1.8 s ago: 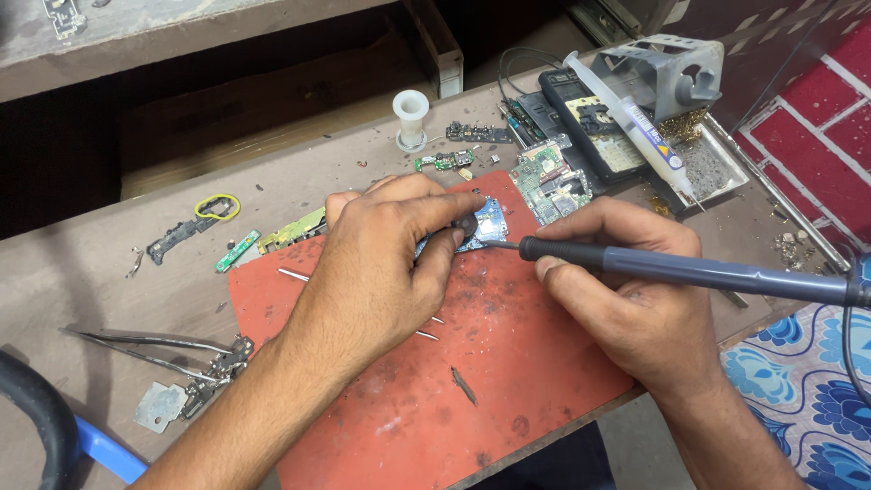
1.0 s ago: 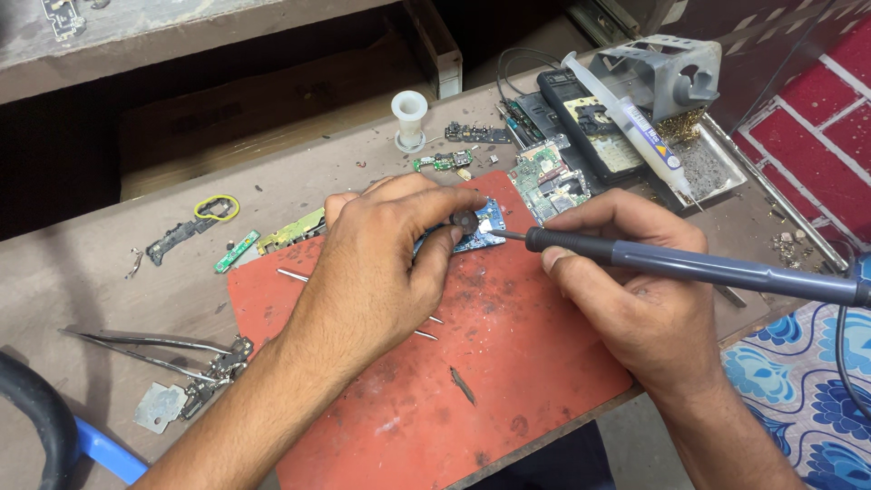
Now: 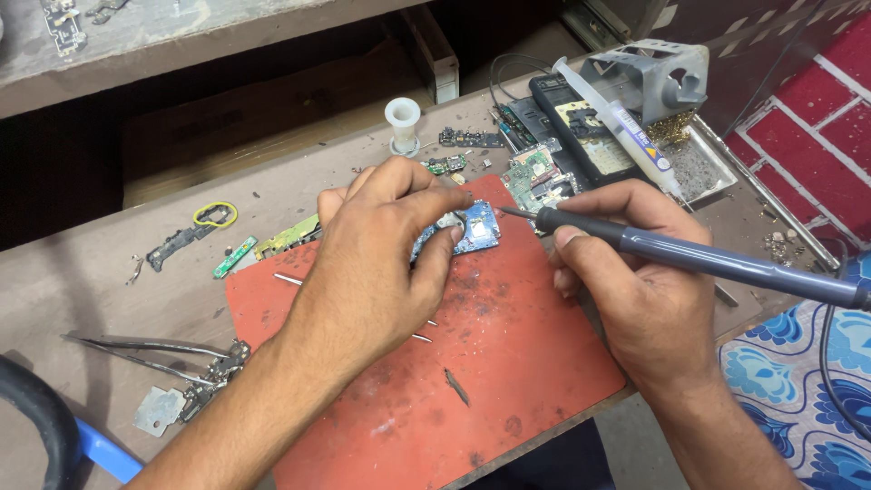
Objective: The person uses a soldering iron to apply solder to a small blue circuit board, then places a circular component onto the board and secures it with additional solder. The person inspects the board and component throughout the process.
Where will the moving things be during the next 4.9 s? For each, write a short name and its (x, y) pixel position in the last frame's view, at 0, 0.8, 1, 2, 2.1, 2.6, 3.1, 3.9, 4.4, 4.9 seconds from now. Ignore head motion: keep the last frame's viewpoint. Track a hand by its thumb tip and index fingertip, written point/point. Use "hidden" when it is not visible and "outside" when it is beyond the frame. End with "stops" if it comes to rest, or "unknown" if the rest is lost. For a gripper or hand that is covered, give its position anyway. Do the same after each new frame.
blue-grey soldering iron: (687, 255) (697, 253) (698, 251) (698, 252) (694, 250) (693, 253) (715, 254) (710, 254) (642, 242) (621, 241)
blue circuit board: (456, 233) (491, 225) (491, 225) (491, 225) (436, 236) (431, 232) (450, 207) (454, 234) (486, 235) (491, 241)
small oval speaker: (450, 225) hidden hidden (447, 226) (447, 225) (444, 231) (471, 178) (455, 200) (482, 202) (487, 213)
left hand: (452, 235)/(467, 209) (469, 228)/(464, 212) (473, 178)/(470, 171) (433, 199)/(445, 175) (442, 242)/(444, 191) (447, 267)/(449, 198) (464, 207)/(461, 152) (441, 228)/(444, 159) (473, 231)/(453, 135) (473, 242)/(473, 155)
right hand: (566, 233)/(562, 216) (582, 222)/(577, 204) (583, 221)/(580, 202) (590, 218)/(583, 199) (590, 219)/(583, 200) (588, 218)/(582, 198) (613, 206)/(614, 186) (600, 211)/(610, 188) (565, 208)/(568, 176) (535, 239)/(557, 177)

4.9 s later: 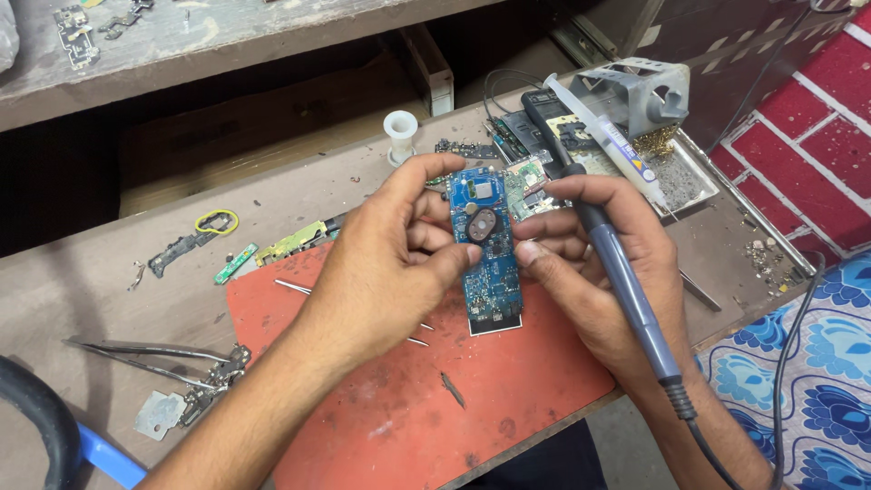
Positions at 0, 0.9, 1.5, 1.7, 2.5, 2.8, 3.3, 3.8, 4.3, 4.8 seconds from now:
blue-grey soldering iron: (610, 252) (630, 251) (578, 239) (557, 234) (574, 223) (584, 216) (578, 223) (584, 229) (606, 213) (616, 209)
blue circuit board: (486, 252) (479, 253) (483, 254) (488, 261) (491, 264) (491, 263) (491, 265) stops
small oval speaker: (482, 225) (465, 216) (471, 216) (474, 217) (486, 208) (502, 200) (495, 199) (492, 203) stops
left hand: (468, 252)/(469, 169) (459, 243)/(464, 210) (464, 242)/(463, 200) (464, 243)/(461, 203) (462, 254)/(470, 178) (466, 254)/(471, 177) (463, 253)/(474, 178) (475, 207)/(474, 184) (477, 208)/(477, 187) (492, 237)/(480, 187)
right hand: (528, 250)/(549, 191) (554, 234)/(573, 183) (507, 232)/(517, 157) (490, 231)/(494, 165) (503, 214)/(520, 157) (513, 210)/(541, 146) (502, 211)/(537, 156) (500, 215)/(541, 159) (510, 207)/(553, 137) (517, 208)/(562, 136)

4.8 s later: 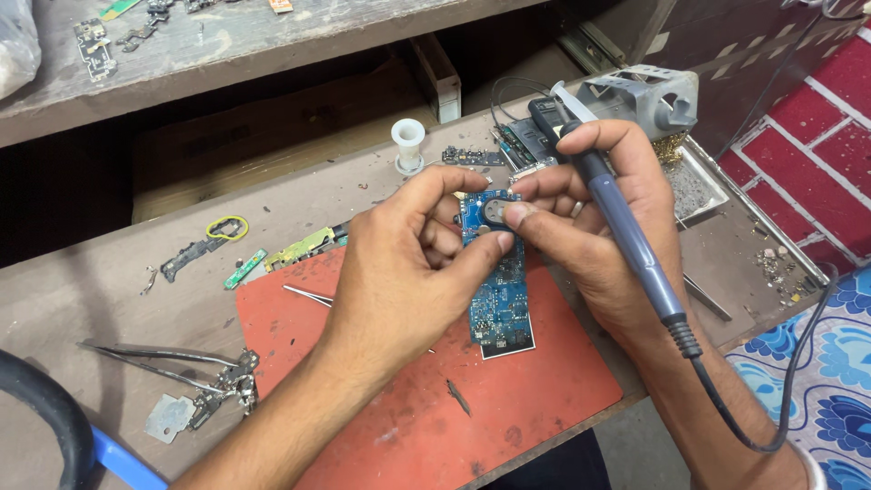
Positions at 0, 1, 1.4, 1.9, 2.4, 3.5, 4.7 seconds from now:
blue-grey soldering iron: (619, 214) (616, 214) (617, 214) (616, 217) (618, 216) (652, 211) (801, 93)
blue circuit board: (497, 275) (504, 279) (505, 281) (505, 280) (502, 281) (492, 279) (491, 258)
left hand: (497, 241)/(485, 192) (494, 235)/(482, 205) (504, 244)/(485, 198) (470, 242)/(483, 204) (459, 233)/(470, 197) (477, 215)/(482, 197) (465, 215)/(470, 167)
right hand: (522, 212)/(566, 142) (524, 218)/(566, 147) (526, 215)/(570, 146) (523, 219)/(567, 148) (527, 213)/(571, 146) (596, 175)/(608, 125) (696, 107)/(699, 105)

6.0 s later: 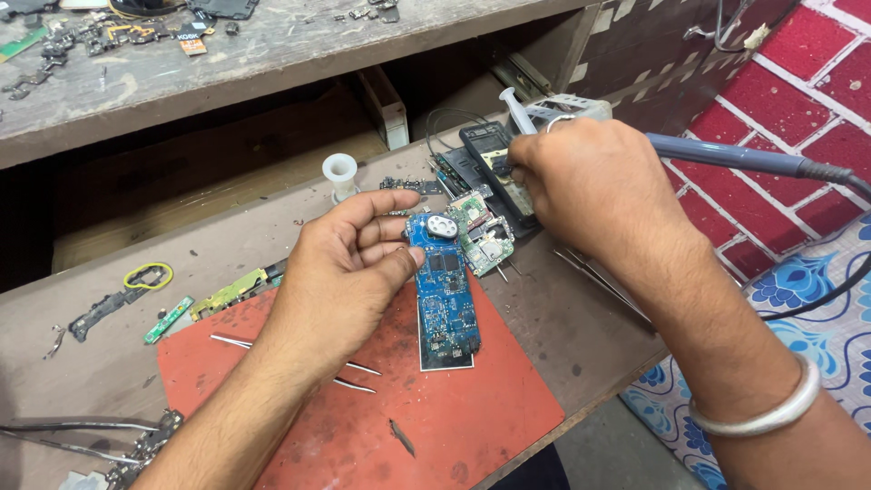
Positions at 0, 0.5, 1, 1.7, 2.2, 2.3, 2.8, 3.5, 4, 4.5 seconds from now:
black plastic speaker housing: (502, 166) (498, 133) (487, 230) (497, 188) (484, 204) (486, 194) (445, 222) (449, 218) (444, 225) (441, 229)
left hand: (412, 256)/(420, 203) (411, 257)/(421, 203) (418, 258)/(427, 204) (418, 258)/(427, 202) (419, 260)/(429, 205) (420, 261)/(429, 205) stops
right hand: (523, 171)/(530, 171) (525, 147)/(519, 135) (499, 214)/(485, 179) (514, 211)/(507, 167) (507, 217)/(502, 184) (503, 222)/(502, 183) (461, 251)/(470, 224) (459, 245)/(467, 198) (458, 253)/(463, 215) (464, 249)/(461, 215)

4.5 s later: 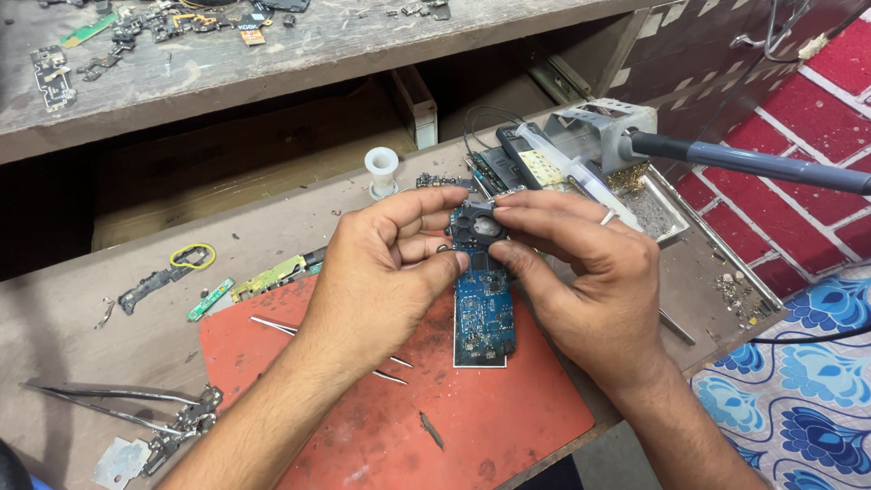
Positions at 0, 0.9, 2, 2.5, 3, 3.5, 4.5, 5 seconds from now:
left hand: (459, 261)/(470, 199) (457, 264)/(470, 200) (464, 269)/(475, 201) (470, 233)/(474, 200) stops
right hand: (501, 247)/(501, 213) (502, 248)/(495, 220) (501, 247)/(494, 213) (497, 260)/(496, 214) (516, 241)/(501, 219) (515, 239)/(502, 218) (525, 254)/(509, 225) (522, 241)/(506, 235)

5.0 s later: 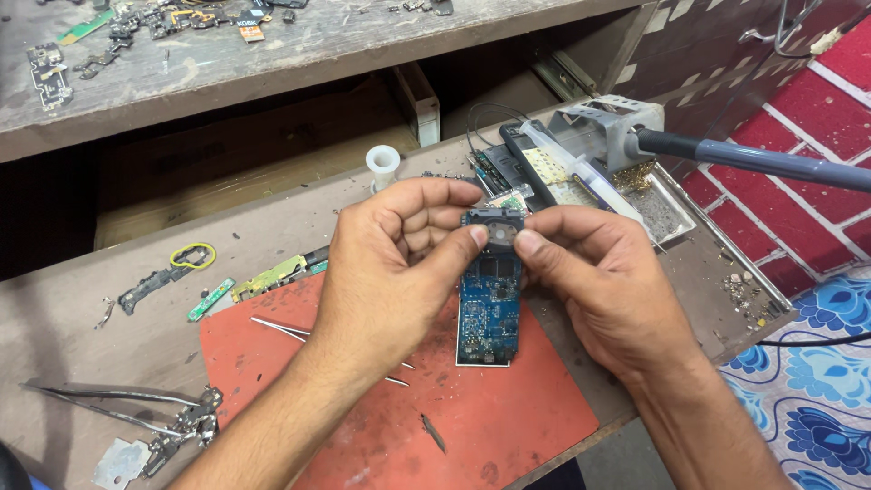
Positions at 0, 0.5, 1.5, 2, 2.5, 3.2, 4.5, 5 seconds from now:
blue circuit board: (489, 287) (489, 286) (483, 267) stops
small oval speaker: (501, 234) (496, 227) (498, 208) (497, 210) (489, 215) (498, 210) (492, 216) (494, 217)
black plastic speaker housing: (495, 229) (489, 226) (491, 205) (490, 206) (483, 211) (492, 208) (488, 212) (489, 214)
left hand: (477, 233)/(481, 201) (456, 212)/(473, 197) (461, 223)/(462, 191) (463, 222)/(463, 188) (468, 225)/(476, 207) (452, 209)/(470, 197) (451, 208)/(466, 201) (451, 215)/(464, 206)
right hand: (527, 242)/(511, 235) (516, 239)/(505, 214) (518, 222)/(507, 199) (512, 224)/(504, 199) (507, 228)/(500, 201) stops

